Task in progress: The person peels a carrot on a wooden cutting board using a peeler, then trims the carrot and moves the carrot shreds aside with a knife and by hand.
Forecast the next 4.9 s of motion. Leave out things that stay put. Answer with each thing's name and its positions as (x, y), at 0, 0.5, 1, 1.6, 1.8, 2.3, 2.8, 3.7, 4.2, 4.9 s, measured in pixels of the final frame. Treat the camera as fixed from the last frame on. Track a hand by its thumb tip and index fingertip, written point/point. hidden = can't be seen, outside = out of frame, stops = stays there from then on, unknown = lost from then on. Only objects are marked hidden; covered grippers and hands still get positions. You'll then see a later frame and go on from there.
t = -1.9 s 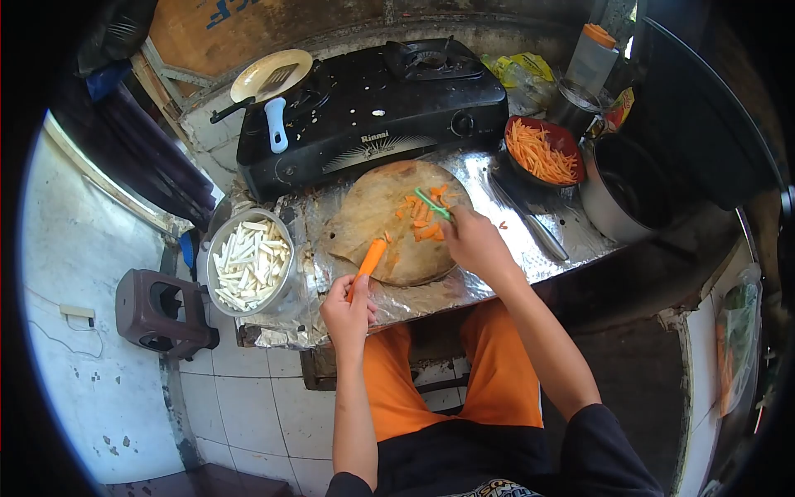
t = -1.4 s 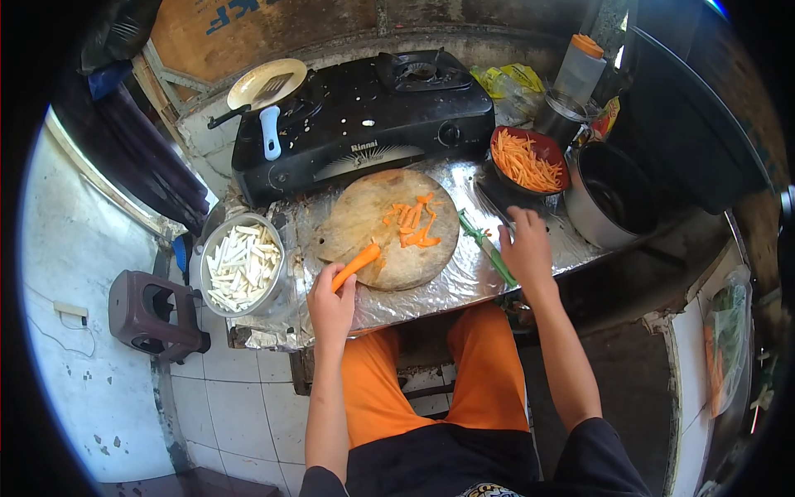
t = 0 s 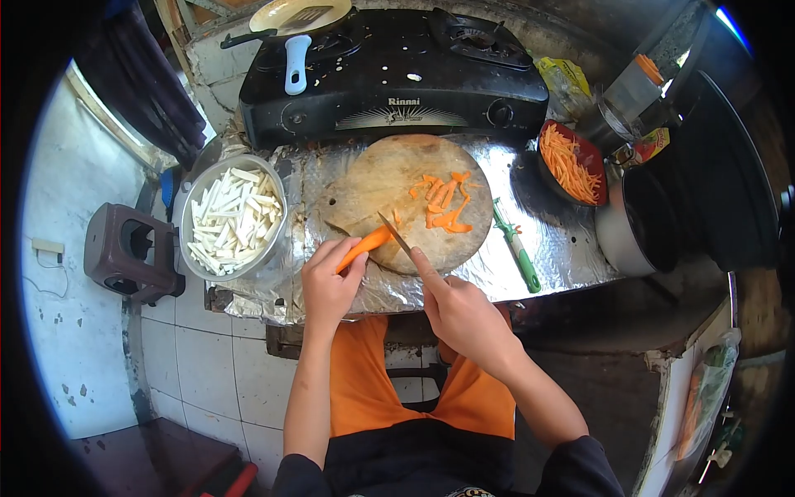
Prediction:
peeled carrot: (364, 246) (363, 241) (358, 233) (344, 229) (360, 210) (381, 203) (371, 214) stops
green vegetable peeler: (515, 247) (515, 247) (515, 247) (515, 247) (515, 247) (515, 247) (515, 247) (515, 247) (515, 247) (544, 216)
steel kitchen knife: (407, 248) (396, 237) (399, 246) (434, 257) (482, 257) (576, 321) (574, 355) (554, 356) (376, 244) (348, 241)
round carrot end piece: hidden hidden (396, 221) (409, 247) (468, 247) (576, 310) (580, 346) hidden hidden hidden
left hand: (363, 253)/(356, 238) (360, 250)/(352, 236) (351, 246)/(347, 240) (344, 244)/(335, 224) (360, 226)/(351, 205) (405, 240)/(394, 214) (556, 360)/(584, 346) (536, 391)/(540, 363) (385, 294)/(382, 273) (367, 287)/(367, 284)
right hand: (427, 296)/(421, 246) (415, 290)/(410, 240) (410, 277)/(408, 231) (452, 301)/(437, 271) (494, 311)/(485, 280) (567, 366)/(581, 340) (569, 396)/(581, 374) (542, 382)/(545, 357) (505, 284)/(511, 261) (553, 231)/(558, 220)

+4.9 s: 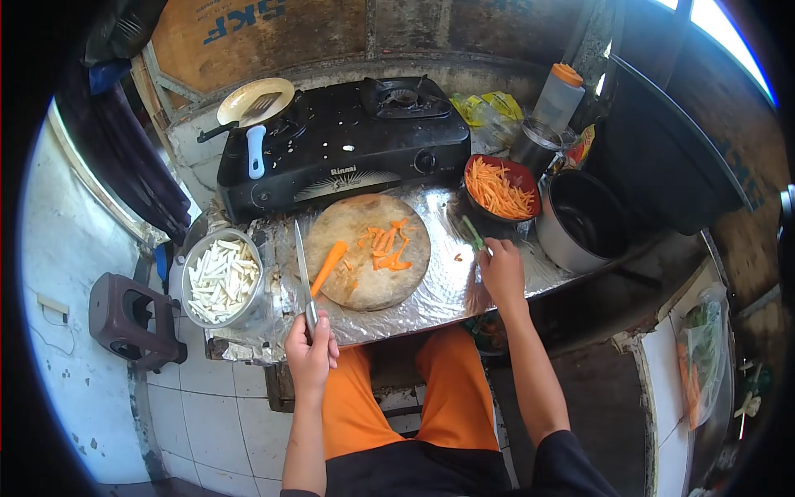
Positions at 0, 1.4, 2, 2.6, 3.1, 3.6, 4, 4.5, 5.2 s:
steel kitchen knife: (306, 285) (267, 269) stops
pile of carrot peels: (386, 246) (373, 241) (394, 243) (389, 249) (385, 256) (370, 268) (384, 268) (381, 269) (382, 275)
left hand: (325, 318)/(326, 317) (302, 291)/(297, 295) stops
right hand: (485, 250)/(489, 240) (355, 255)/(354, 229) (355, 277)/(350, 254) (359, 290)/(357, 286) (383, 237)/(385, 235) (357, 278)/(362, 245) (362, 278)/(361, 269) (377, 259)/(372, 248) (392, 281)/(374, 261)

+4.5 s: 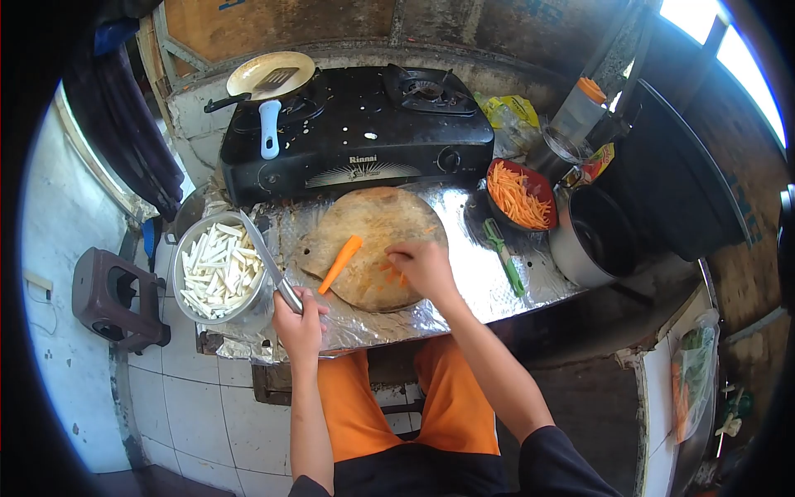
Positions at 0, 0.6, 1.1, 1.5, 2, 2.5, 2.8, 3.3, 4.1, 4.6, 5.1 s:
pile of carrot peels: (396, 268) (398, 275) (388, 278) (386, 281) (422, 262) (524, 338) (505, 334) hidden hidden hidden hidden
small carrot peel scrap: hidden hidden hidden hidden (396, 276) (396, 276) (396, 276) (396, 276) hidden hidden (491, 334)
right hand: (395, 259)/(391, 247) (411, 283)/(393, 261) (399, 282)/(384, 268) (401, 285)/(390, 273) (422, 261)/(418, 250) (527, 329)/(517, 326) (520, 326)/(517, 324) (494, 361)/(488, 358) (387, 298)/(384, 294) (392, 290)/(390, 286) (498, 333)/(492, 327)

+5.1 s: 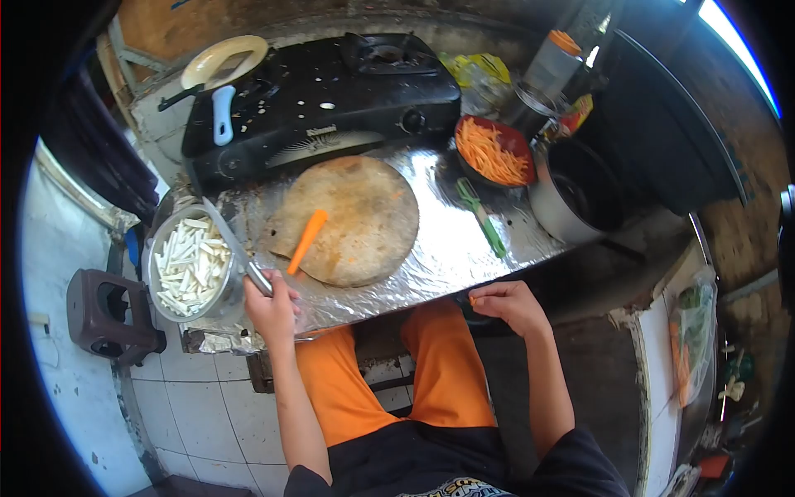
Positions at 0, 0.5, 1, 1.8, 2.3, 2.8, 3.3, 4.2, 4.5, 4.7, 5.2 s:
right hand: (480, 298)/(474, 292) (501, 291)/(501, 287) (421, 214)/(396, 191) (451, 270)/(449, 258) (534, 278)/(538, 275) (357, 283)/(353, 245) (361, 287)/(358, 265) (395, 290)/(391, 270) (379, 289)/(374, 280) (434, 303)/(436, 297) (544, 304)/(542, 290)

